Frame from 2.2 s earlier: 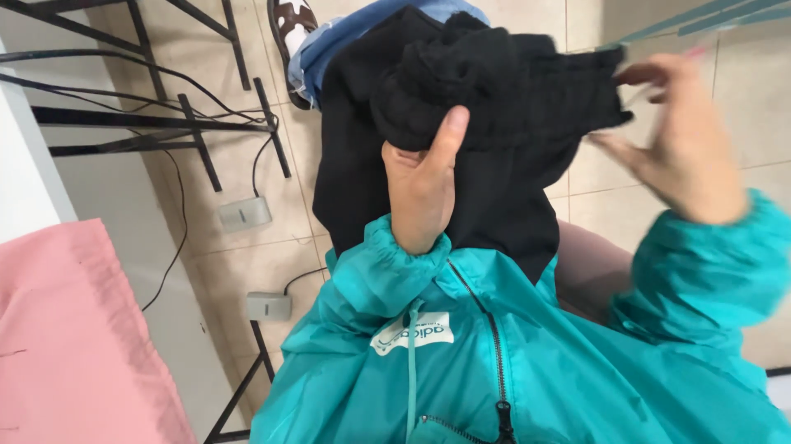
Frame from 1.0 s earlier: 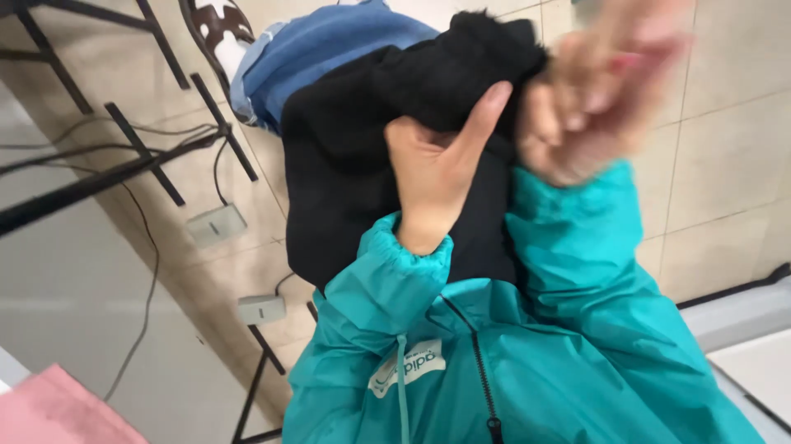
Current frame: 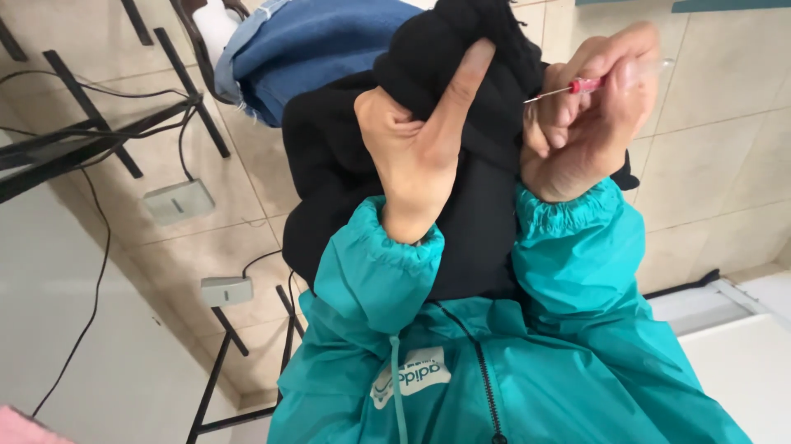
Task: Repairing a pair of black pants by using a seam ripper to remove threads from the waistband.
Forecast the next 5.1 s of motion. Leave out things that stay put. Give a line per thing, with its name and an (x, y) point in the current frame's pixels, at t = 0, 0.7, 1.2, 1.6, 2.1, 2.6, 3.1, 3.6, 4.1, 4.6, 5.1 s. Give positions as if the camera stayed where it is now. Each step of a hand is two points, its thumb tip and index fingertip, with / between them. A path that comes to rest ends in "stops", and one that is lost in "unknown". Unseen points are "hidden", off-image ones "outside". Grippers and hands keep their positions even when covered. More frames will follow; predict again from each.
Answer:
black pants: (426, 160) (412, 124) (410, 119) (409, 120) (412, 122) (414, 122) (418, 127) (438, 138) (460, 137) (478, 194) (510, 259)
seam ripper with red and clear handle: (599, 81) (576, 74) (576, 74) (577, 73) (581, 72) (578, 76) (597, 70) (548, 14) outside (654, 81) hidden
left hand: (480, 59)/(477, 68) (456, 58)/(456, 103) (456, 48)/(459, 53) (454, 51)/(456, 77) (454, 55)/(454, 60) (454, 58)/(454, 49) (455, 62)/(456, 53) (437, 90)/(459, 64) (392, 111)/(410, 130) (415, 178)/(477, 146) (494, 129)/(523, 109)
right hand: (636, 60)/(598, 81) (609, 48)/(579, 74) (607, 45)/(579, 72) (607, 46)/(579, 73) (613, 43)/(581, 74) (608, 47)/(580, 71) (632, 41)/(593, 71) (532, 54)/(542, 14) (549, 30)/(542, 24) (554, 165)/(618, 117) (563, 131)/(571, 110)

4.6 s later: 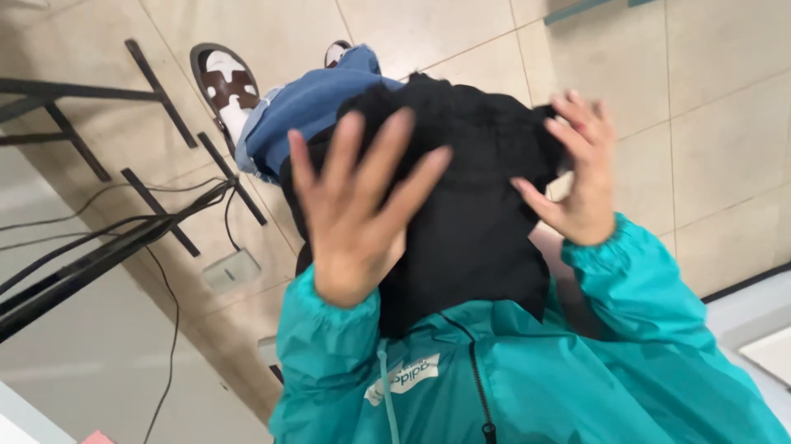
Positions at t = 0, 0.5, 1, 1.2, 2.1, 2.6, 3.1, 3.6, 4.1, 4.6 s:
black pants: (445, 197) (457, 232) (367, 257) (492, 294) (449, 254) (441, 223) (441, 223) (441, 223) (459, 199) (443, 188)
seam ripper with red and clear handle: (572, 99) hidden hidden hidden hidden (513, 223) (484, 231) (633, 210) (542, 214) (552, 193)
left hand: (386, 180)/(420, 146) (386, 107)/(408, 97) (161, 170)/(221, 169) (266, 266)/(298, 261) (445, 195)/(436, 175) (392, 229)/(359, 208) (400, 242)/(364, 222) (433, 227)/(421, 211) (486, 163)/(467, 154) (481, 178)/(450, 160)
right hand: (515, 176)/(546, 127) (511, 144)/(517, 129) (692, 192)/(700, 149) outside/(763, 116) unknown

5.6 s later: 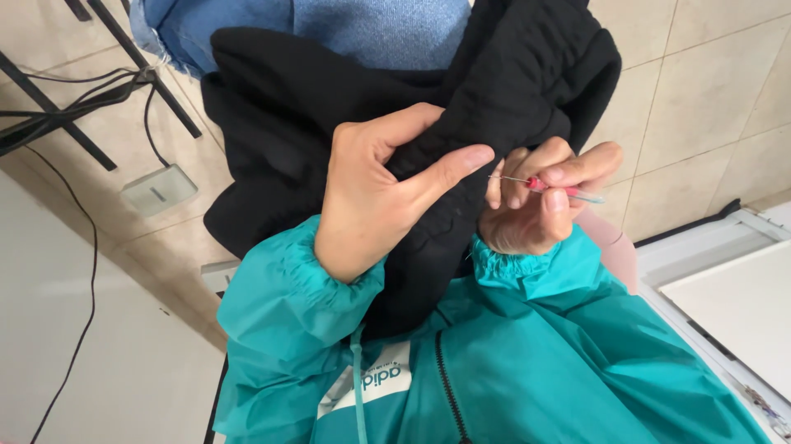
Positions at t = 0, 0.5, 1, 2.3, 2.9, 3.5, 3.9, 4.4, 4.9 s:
black pants: (426, 154) (422, 155) (420, 157) (422, 157) (418, 165) (420, 173) stops
seam ripper with red and clear handle: (548, 187) (546, 188) (547, 187) (551, 179) (547, 167) (540, 213) (561, 229) (528, 238) (559, 194)
left hand: (485, 154)/(463, 146) (485, 157)/(473, 145) (482, 158)/(472, 145) (480, 151)/(460, 146) (475, 147)/(466, 138) (480, 150)/(459, 142) (490, 197)/(455, 145) (484, 178)/(449, 152) (484, 173)/(455, 166)
right hand: (555, 188)/(565, 173) (554, 188)/(563, 174) (554, 186)/(561, 170) (563, 180)/(562, 166) (473, 185)/(503, 161) (513, 184)/(525, 189) (586, 242)/(578, 207) (519, 229)/(545, 216) (487, 185)/(521, 173)

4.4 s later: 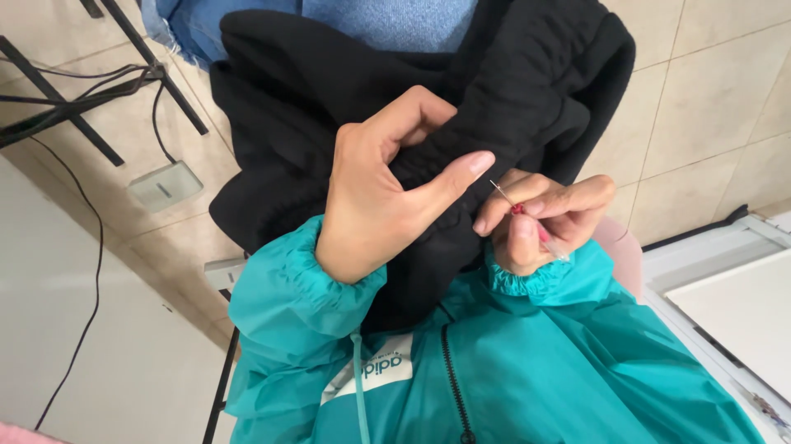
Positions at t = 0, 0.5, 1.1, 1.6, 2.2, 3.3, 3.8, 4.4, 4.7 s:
black pants: (426, 148) (426, 152) (434, 173) (430, 181) (431, 181) (445, 223) (455, 196) (432, 174) (424, 167)
seam ripper with red and clear handle: (529, 222) (559, 176) (590, 218) (553, 215) (541, 197) (549, 139) (559, 179) (567, 215) (570, 227)
left hand: (485, 158)/(451, 134) (485, 152)/(457, 146) (480, 161)/(457, 153) (482, 159)/(460, 150) (491, 164)/(476, 141) (475, 260)/(473, 199) (410, 251)/(426, 248) (485, 224)/(480, 198) (477, 208)/(472, 201)
right hand: (520, 214)/(546, 201) (488, 169)/(521, 155) (548, 172)/(545, 189) (492, 183)/(512, 177) (502, 188)/(504, 182) (512, 166)/(548, 106) (593, 203)/(606, 209) (566, 230)/(575, 238) (533, 217)/(556, 210)

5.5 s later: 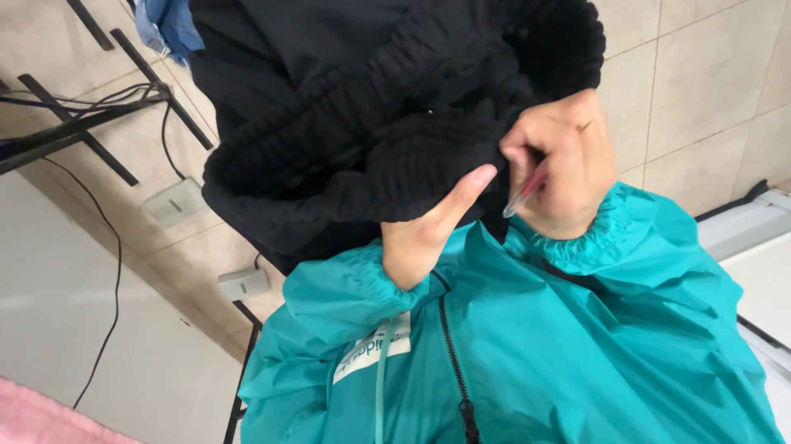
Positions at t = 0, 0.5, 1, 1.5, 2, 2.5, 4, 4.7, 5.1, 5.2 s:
black pants: (389, 130) (393, 129) (387, 119) (378, 96) (374, 64) (374, 65) (381, 60) stops
seam ripper with red and clear handle: (536, 176) (528, 188) (677, 140) (562, 105) (522, 124) stops
left hand: (484, 176)/(485, 158) (487, 175)/(488, 164) (483, 154)/(478, 148) (466, 101)/(472, 103) (447, 84)/(445, 59) (444, 83)/(453, 61) (442, 82)/(452, 66) (441, 83)/(453, 66) (443, 85)/(455, 70) (443, 84)/(456, 74)
right hand: (507, 127)/(520, 133) (501, 136)/(511, 142) (757, 129)/(650, 110) (577, 126)/(573, 109) (498, 118)/(550, 109) (496, 116)/(544, 111) stops

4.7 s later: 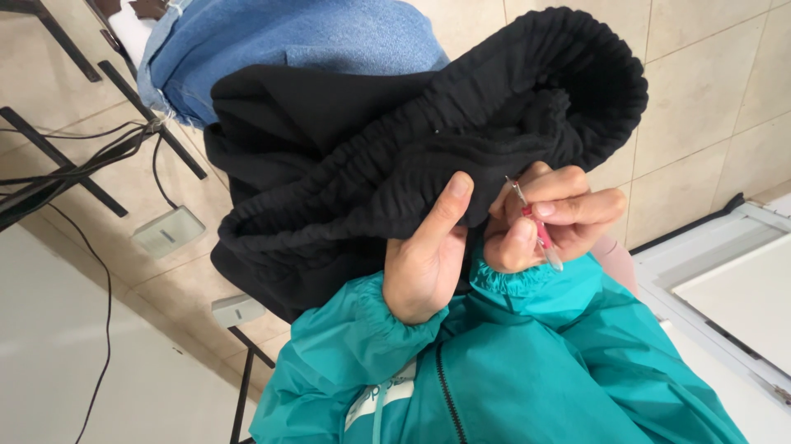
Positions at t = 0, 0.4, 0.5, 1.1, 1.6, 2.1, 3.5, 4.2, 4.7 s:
left hand: (460, 185)/(473, 171) (462, 186)/(474, 176) (462, 185)/(475, 178) (449, 181)/(450, 176) (455, 184)/(456, 161) (458, 185)/(461, 154) (488, 199)/(499, 186) stops

